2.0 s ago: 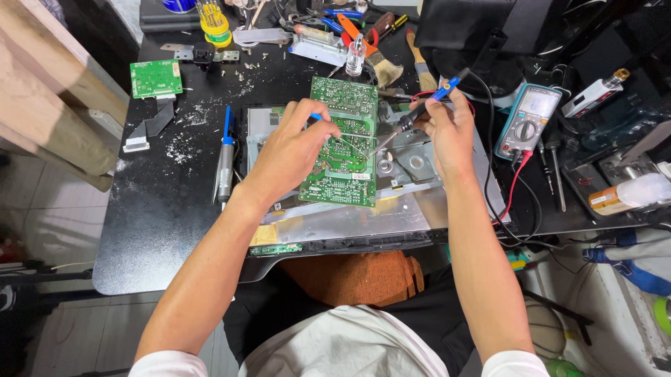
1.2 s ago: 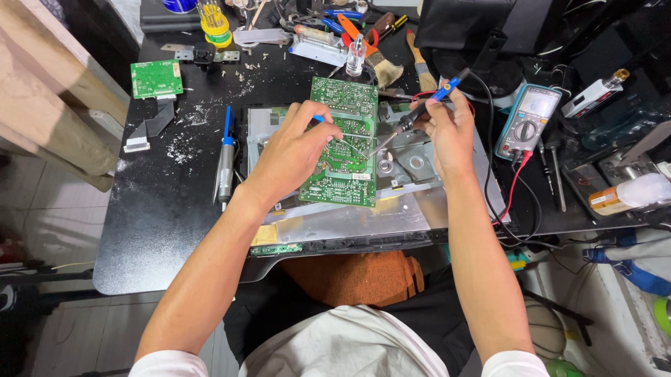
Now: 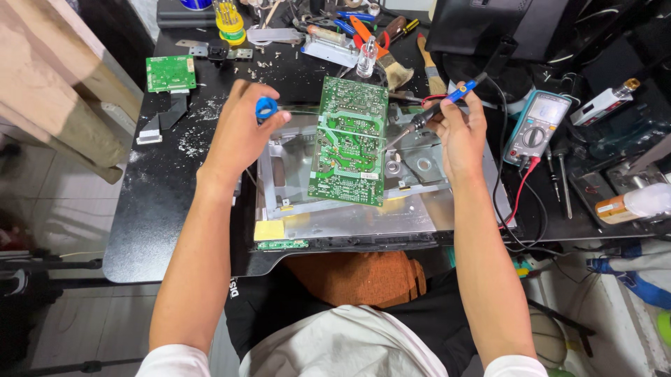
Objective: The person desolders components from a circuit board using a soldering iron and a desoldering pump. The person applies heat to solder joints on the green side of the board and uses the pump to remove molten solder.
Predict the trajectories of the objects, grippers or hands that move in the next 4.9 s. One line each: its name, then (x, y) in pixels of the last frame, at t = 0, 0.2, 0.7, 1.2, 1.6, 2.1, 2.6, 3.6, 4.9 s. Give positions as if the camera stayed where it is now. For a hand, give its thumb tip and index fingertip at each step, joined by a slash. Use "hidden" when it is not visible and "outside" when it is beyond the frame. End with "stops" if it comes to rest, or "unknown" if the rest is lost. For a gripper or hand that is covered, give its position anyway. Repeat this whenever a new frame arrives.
blue and silver desoldering pump: (239, 152) (239, 152) (239, 152) (239, 152) (239, 152) (234, 160) (226, 108) (316, 110) (310, 114)
blue solder wire spool: (265, 109) (267, 118) (263, 128) (265, 133) stops
left hand: (287, 117)/(273, 97) (284, 130)/(275, 112) (271, 149)/(282, 121) (279, 152)/(280, 118) (273, 124)/(267, 103) (245, 147)/(230, 119) (231, 98)/(221, 84) (319, 119)/(310, 90) (316, 119)/(297, 87)
right hand: (448, 102)/(458, 82) (447, 102)/(458, 83) (447, 103)/(458, 84) (447, 104)/(457, 84) (447, 104)/(457, 84) (447, 101)/(457, 81) (444, 101)/(452, 83) (438, 103)/(443, 90) (435, 104)/(440, 90)

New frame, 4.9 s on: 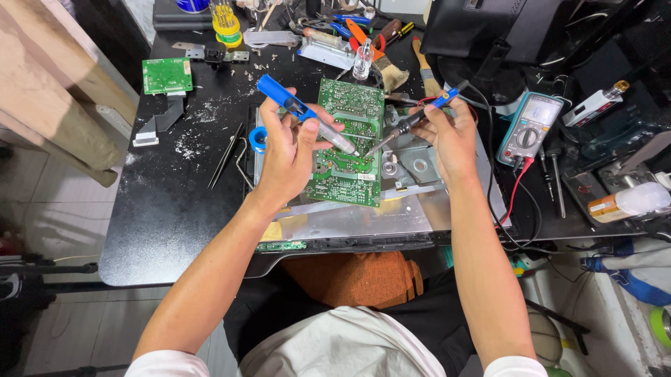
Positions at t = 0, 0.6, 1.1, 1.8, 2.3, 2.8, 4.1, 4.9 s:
blue-handled soldering iron: (420, 115) (420, 117) (420, 116) (426, 113) (429, 112) (424, 109) (434, 111) (434, 112)
blue and silver desoldering pump: (308, 116) (318, 119) (326, 120) (317, 108) (178, 75) (159, 98) (302, 146) (292, 145)
left hand: (313, 121)/(294, 90) (321, 125)/(306, 96) (331, 130)/(317, 99) (330, 117)/(313, 86) (117, 62)/(188, 65) (117, 71)/(168, 88) (324, 154)/(307, 147) (322, 154)/(302, 156)
right hand: (430, 107)/(435, 92) (431, 108)/(436, 93) (431, 107)/(437, 92) (440, 104)/(445, 92) (441, 106)/(448, 89) (436, 101)/(442, 86) (449, 104)/(454, 90) (449, 105)/(454, 89)

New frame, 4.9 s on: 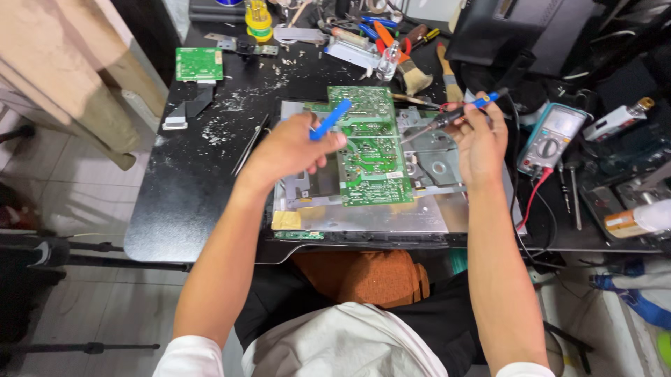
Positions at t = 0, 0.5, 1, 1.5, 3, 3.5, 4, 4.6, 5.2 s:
blue and silver desoldering pump: (318, 134) (332, 67) (353, 81) (326, 77) (319, 91) (326, 97) (322, 93) (321, 103) (321, 87)
large green circuit board: (368, 145) (375, 145) (375, 145) (375, 145) (354, 140) (359, 142) (369, 130) stops
left hand: (344, 146)/(324, 147) (332, 51)/(348, 47) (356, 75)/(353, 55) (330, 57)/(340, 53) (334, 106)/(323, 89) (342, 110)/(337, 102) (344, 105)/(336, 90) (330, 121)/(317, 110) (335, 93)/(320, 79)
right hand: (471, 107)/(477, 92) (467, 110)/(476, 97) (471, 112)/(479, 97) (473, 112)/(485, 99) (473, 110)/(477, 103) (474, 111)/(477, 103) (476, 110)/(477, 106) (476, 111)/(477, 106) (470, 112)/(479, 98)

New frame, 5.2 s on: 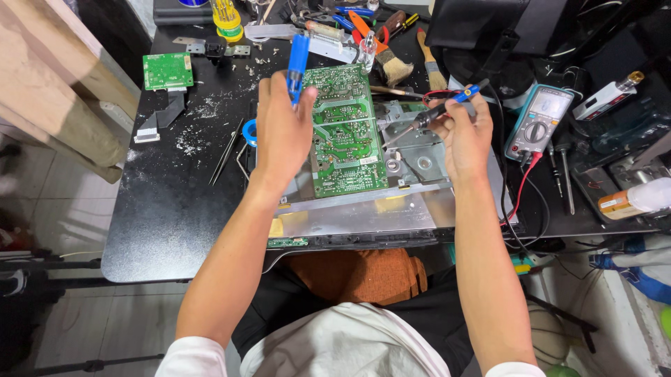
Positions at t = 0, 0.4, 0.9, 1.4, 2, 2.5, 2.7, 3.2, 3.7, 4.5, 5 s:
blue-handled soldering iron: (438, 110) (434, 107) (430, 104) (432, 97) (424, 91) (421, 93) stops
blue and silver desoldering pump: (295, 89) (281, 73) (295, 73) (299, 77) (296, 77) (300, 80) (301, 82) (303, 83) (305, 86) (322, 94) (330, 101)
left hand: (310, 94)/(293, 80) (269, 59)/(287, 45) (290, 66)/(294, 49) (296, 72)/(295, 53) (291, 70)/(288, 54) (295, 74)/(293, 59) (297, 74)/(296, 62) (298, 77)/(296, 63) (301, 79)/(298, 67) (330, 97)/(321, 80) (344, 106)/(332, 91)
right hand: (452, 103)/(461, 87) (446, 102)/(464, 87) (444, 98)/(468, 80) (446, 87)/(467, 70) (439, 82)/(464, 59) (436, 83)/(457, 58) stops

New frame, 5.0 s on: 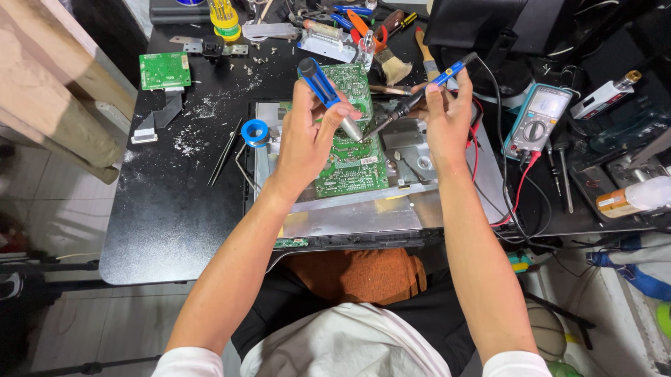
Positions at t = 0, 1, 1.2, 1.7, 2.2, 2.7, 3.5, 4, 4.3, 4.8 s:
blue-handled soldering iron: (418, 95) (441, 90) (440, 90) (441, 92) (433, 98) (432, 97) (426, 99) stops
blue and silver desoldering pump: (331, 101) (176, 77) (175, 73) (177, 65) (273, 69) (300, 79) (311, 86) (311, 87) (318, 91) (330, 97)
left hand: (346, 105)/(333, 90) (121, 53)/(172, 67) (166, 59)/(187, 70) (165, 57)/(190, 64) (264, 63)/(268, 47) (296, 75)/(299, 62) (310, 85)/(312, 71) (310, 85)/(312, 73) (320, 90)/(321, 77) (337, 102)/(334, 81)
right hand: (433, 85)/(455, 61) (453, 84)/(480, 66) (453, 84)/(480, 66) (455, 85)/(481, 68) (447, 88)/(472, 70) (444, 89)/(469, 70) (439, 90)/(462, 70) stops

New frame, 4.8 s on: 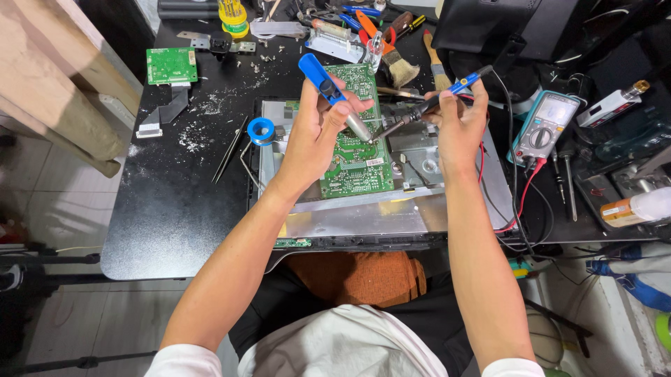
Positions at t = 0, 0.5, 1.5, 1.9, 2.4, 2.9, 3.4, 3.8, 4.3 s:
blue-handled soldering iron: (432, 102) (434, 101) (446, 95) (446, 97) (445, 99) (444, 100) (439, 101) (432, 104) (433, 103)
blue and silver desoldering pump: (337, 98) (355, 112) (184, 70) (191, 70) (185, 66) (194, 65) (283, 72) (308, 85) (311, 86)
left hand: (344, 103)/(341, 81) (369, 120)/(363, 105) (122, 50)/(182, 63) (157, 47)/(198, 70) (181, 61)/(199, 70) (177, 55)/(199, 58) (279, 70)/(275, 50) (315, 85)/(305, 69) (311, 82)/(302, 67)
right hand: (447, 94)/(467, 76) (448, 92)/(470, 73) (459, 89)/(484, 73) (459, 89)/(482, 73) (457, 91)/(481, 76) (460, 91)/(480, 76) (451, 94)/(471, 76) stops

